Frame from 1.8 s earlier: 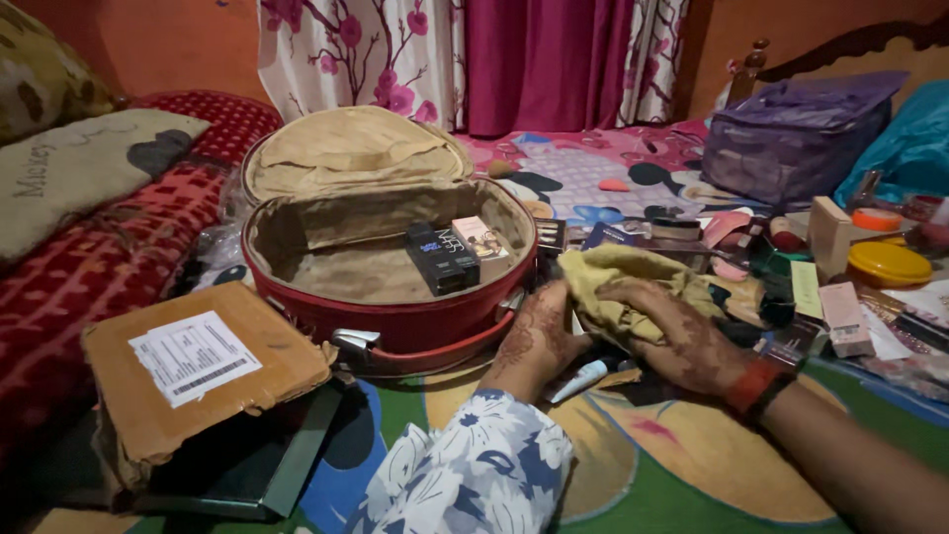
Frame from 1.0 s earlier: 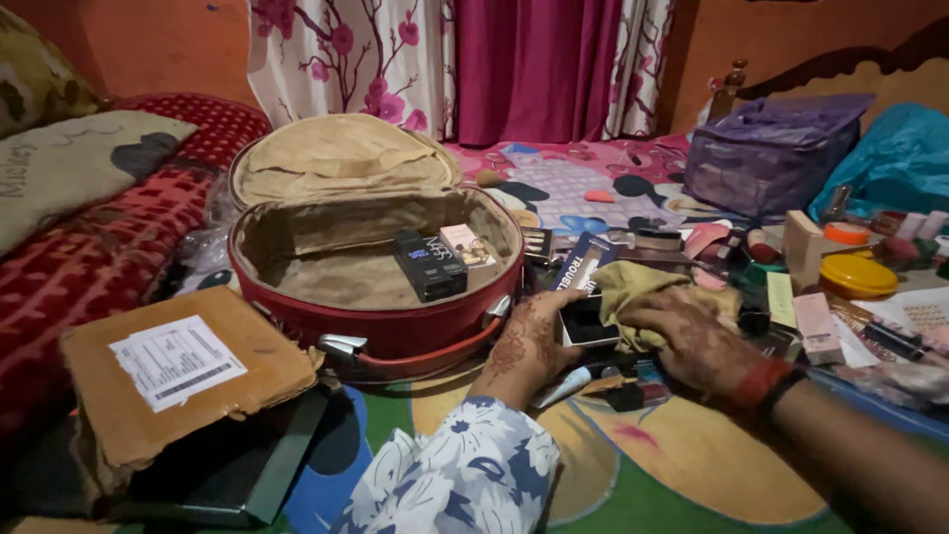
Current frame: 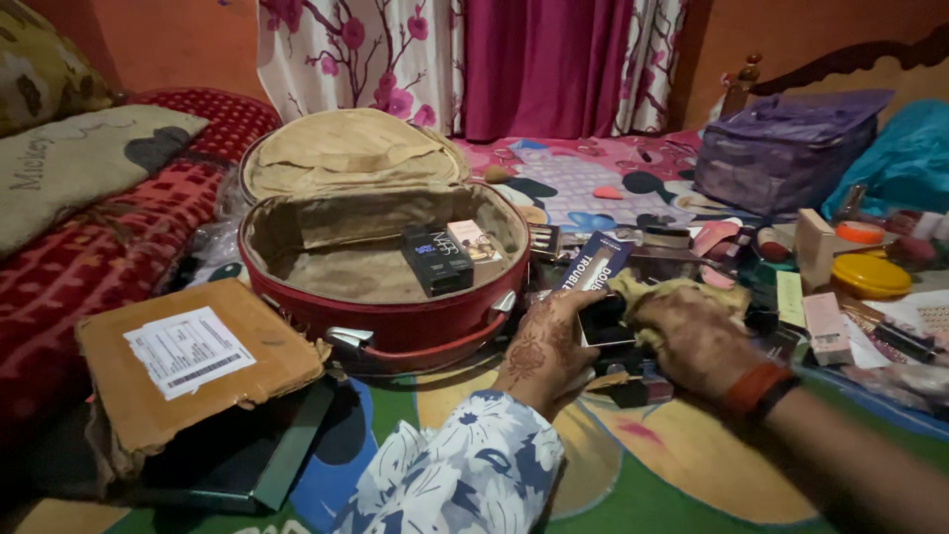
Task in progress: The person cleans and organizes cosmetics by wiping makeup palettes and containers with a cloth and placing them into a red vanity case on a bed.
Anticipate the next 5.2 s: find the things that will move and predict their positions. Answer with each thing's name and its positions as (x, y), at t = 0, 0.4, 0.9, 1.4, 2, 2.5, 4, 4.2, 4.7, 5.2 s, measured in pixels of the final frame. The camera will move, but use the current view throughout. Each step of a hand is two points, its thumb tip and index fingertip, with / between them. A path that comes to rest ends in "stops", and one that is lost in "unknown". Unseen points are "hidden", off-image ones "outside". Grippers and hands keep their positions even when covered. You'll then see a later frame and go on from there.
yellow-green cloth: (675, 301) (646, 311) (725, 291) (657, 289) (653, 297) (646, 290) (640, 309) (643, 301) (643, 291) (644, 293)
white box tray with black lining: (608, 320) (591, 333) (622, 299) (604, 283) (612, 275) (600, 275) (583, 311) (592, 303) (556, 309) (580, 308)
left hand: (593, 349)/(601, 293) (594, 351)/(598, 300) (587, 338)/(584, 278) (593, 324)/(580, 259) (597, 321)/(586, 258) (590, 316)/(575, 255) (595, 340)/(579, 273) (599, 329)/(577, 275) (571, 292)/(554, 312) (597, 298)/(570, 310)
right hand: (651, 337)/(637, 319) (644, 360)/(589, 328) (783, 288)/(763, 278) (613, 339)/(604, 302) (636, 323)/(618, 289) (648, 300)/(626, 269) (616, 338)/(591, 309) (651, 319)/(628, 295) (615, 319)/(600, 289) (628, 311)/(619, 288)

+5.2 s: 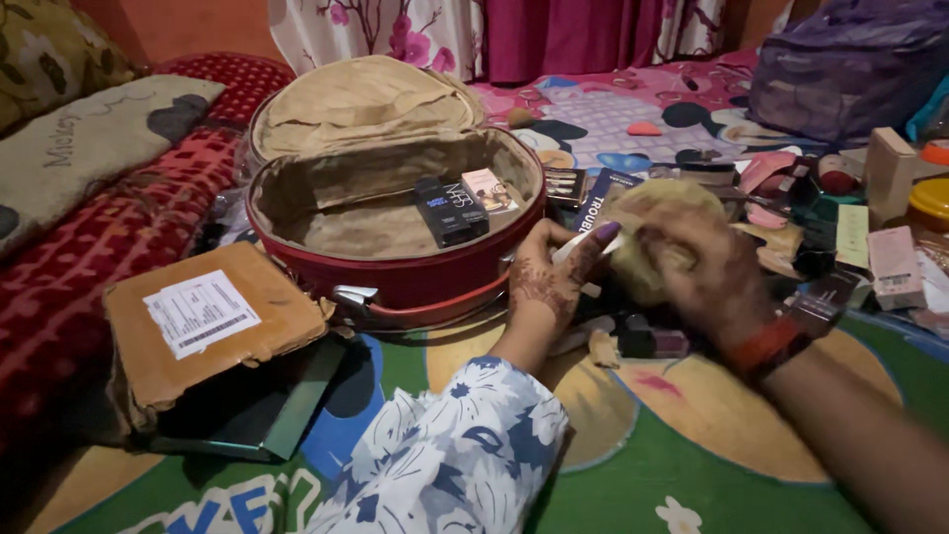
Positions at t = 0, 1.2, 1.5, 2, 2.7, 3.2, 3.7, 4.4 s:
yellow-green cloth: (664, 225) (738, 214) (678, 226) (682, 216) (660, 244) (627, 242) (638, 250) (625, 255)
white box tray with black lining: (593, 245) (659, 224) (626, 254) (624, 259) (586, 230) (590, 244) (598, 247) (602, 255)
left hand: (610, 232)/(582, 248) (589, 220)/(593, 220) (591, 224)/(618, 245) (574, 239)/(607, 245) (637, 298)/(591, 202) (618, 277)/(598, 209) (634, 281)/(587, 222) (636, 282)/(600, 230)
right hand: (646, 246)/(637, 221) (764, 190)/(770, 172) (669, 229)/(670, 204) (670, 223)/(666, 196) (649, 252)/(643, 224) (619, 296)/(598, 259) (637, 307)/(622, 267) (640, 279)/(624, 249)

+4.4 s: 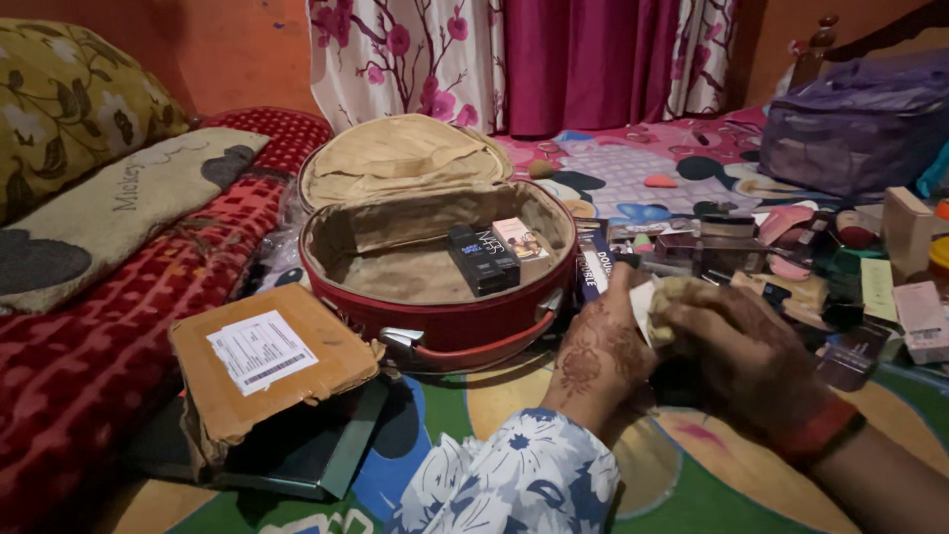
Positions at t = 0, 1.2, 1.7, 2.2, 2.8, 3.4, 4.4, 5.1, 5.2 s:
yellow-green cloth: (672, 309) (735, 291) (707, 294) (706, 294) (705, 301) (729, 311) (731, 310) (717, 327) (731, 319)
white box tray with black lining: (645, 307) (678, 233) (634, 253) (647, 248) (638, 254) (649, 261) stops
left hand: (681, 335)/(642, 284) (649, 262)/(671, 193) (654, 290)/(670, 232) (654, 291)/(669, 227) (654, 285)/(661, 232) (671, 302)/(684, 241) (675, 304)/(683, 251) (670, 305)/(694, 259) (675, 298)/(689, 251)
right hand: (686, 332)/(671, 303) (759, 270)/(780, 238) (683, 308)/(677, 266) (688, 321)/(667, 272) (704, 304)/(694, 257) (719, 296)/(706, 269) (695, 307)/(699, 284) (670, 320)/(678, 301) (686, 311)/(690, 291)

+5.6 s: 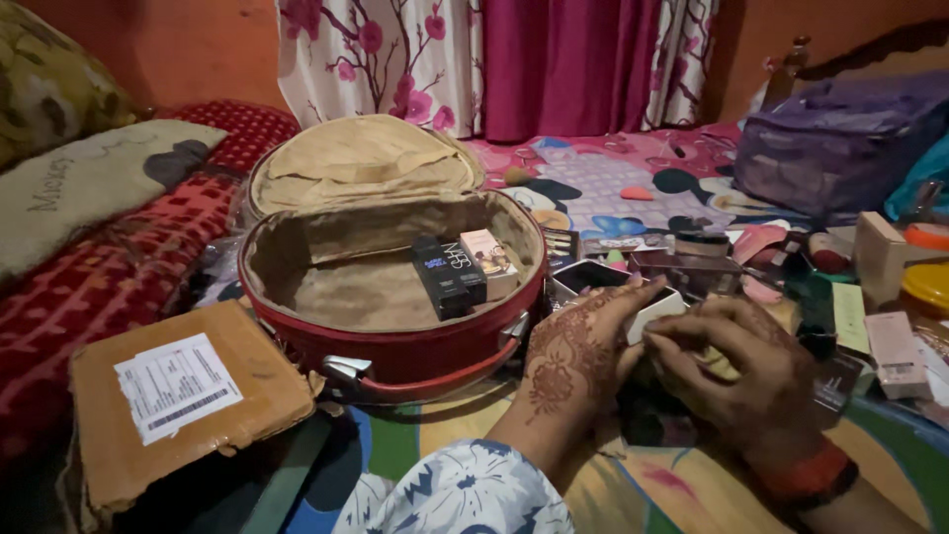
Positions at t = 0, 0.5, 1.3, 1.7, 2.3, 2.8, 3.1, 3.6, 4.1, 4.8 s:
yellow-green cloth: (715, 356) (715, 367) (725, 356) (722, 376) (757, 332) (739, 347) (683, 345) (745, 369) stops
white box tray with black lining: (620, 294) (615, 295) (610, 297) (643, 296) (662, 288) (642, 258) (593, 275) (569, 243) (582, 254) (666, 315)
navy and rose-gold makeup pen: hidden hidden hidden hidden hidden hidden hidden hidden (652, 368) (710, 307)
left hand: (649, 346)/(661, 282) (648, 350)/(663, 285) (649, 360)/(673, 311) (617, 347)/(653, 314) (618, 313)/(629, 289) (614, 310)/(600, 261) (602, 340)/(615, 294) (598, 346)/(603, 284) (628, 345)/(620, 288) (640, 378)/(640, 289)
right hand: (667, 348)/(672, 321) (664, 339)/(668, 319) (688, 345)/(697, 307) (685, 351)/(686, 309) (772, 278)/(756, 262) (745, 294)/(762, 274) (667, 332)/(701, 260) (611, 408)/(596, 385) (647, 402)/(644, 380) (743, 291)/(741, 262)

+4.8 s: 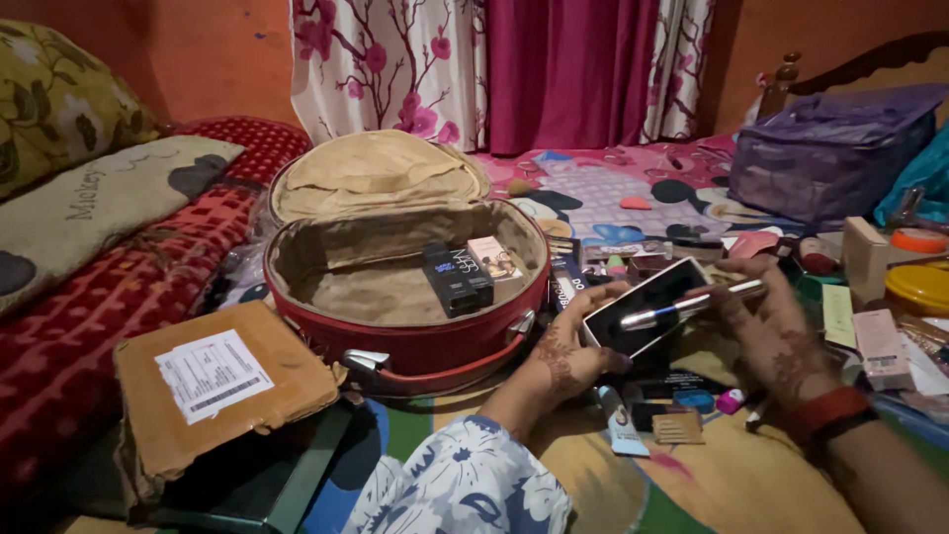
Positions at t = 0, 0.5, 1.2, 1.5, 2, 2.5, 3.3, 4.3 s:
white box tray with black lining: (649, 311) (654, 314) (650, 299) (612, 278) (530, 221) (542, 239) (571, 257) (615, 289)
blue Double Trouble box sleeve: (566, 285) (566, 285) (566, 285) (566, 285) (542, 313) (624, 269) (753, 230) (808, 274)
navy and rose-gold makeup pen: (690, 304) (670, 308) (657, 297) (615, 276) (531, 217) (547, 234) (577, 256) (616, 285)
left hand: (627, 368)/(626, 289) (620, 330)/(611, 282) (613, 306)/(606, 280) (573, 282)/(573, 257) (510, 249)/(506, 225) (516, 248)/(508, 227) (512, 248)/(493, 231) (543, 243)/(535, 238)
right hand: (717, 289)/(717, 264) (729, 277)/(719, 240) (740, 279)/(740, 238) (690, 327)/(686, 307) (575, 327)/(588, 290) (707, 293)/(705, 281) (813, 269)/(798, 252) (886, 285)/(865, 236)

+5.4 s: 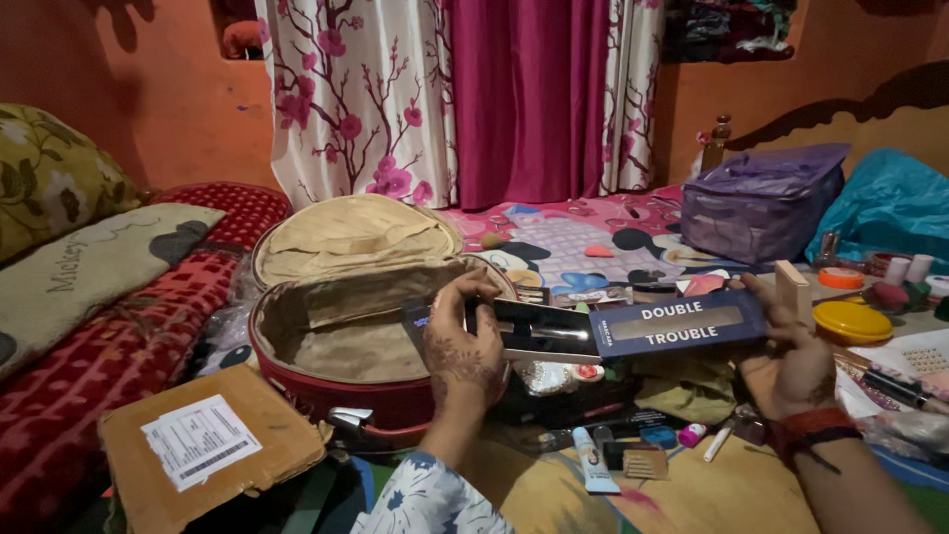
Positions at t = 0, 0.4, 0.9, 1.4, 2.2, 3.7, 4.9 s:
yellow-green cloth: (685, 389) (685, 389) (685, 389) (685, 389) (685, 389) (641, 339) (591, 353)
white box tray with black lining: (546, 332) (539, 316) (544, 313) (571, 329) hidden hidden hidden
blue Double Trouble box sleeve: (678, 325) (697, 310) (692, 305) (704, 321) (626, 334) (574, 340) (566, 335)
navy and rose-gold makeup pen: (549, 332) (539, 314) (547, 310) (571, 329) hidden hidden hidden
left hand: (483, 308)/(489, 297) (465, 295)/(468, 291) (485, 307)/(492, 298) (505, 311)/(513, 306) (552, 319)/(548, 295) (543, 341)/(545, 321) (523, 338)/(530, 327)
right hand: (770, 329)/(746, 278) (787, 320)/(768, 270) (747, 309)/(757, 277) (743, 313)/(763, 278) (670, 328)/(675, 285) (614, 364)/(608, 331) (588, 388)/(595, 355)

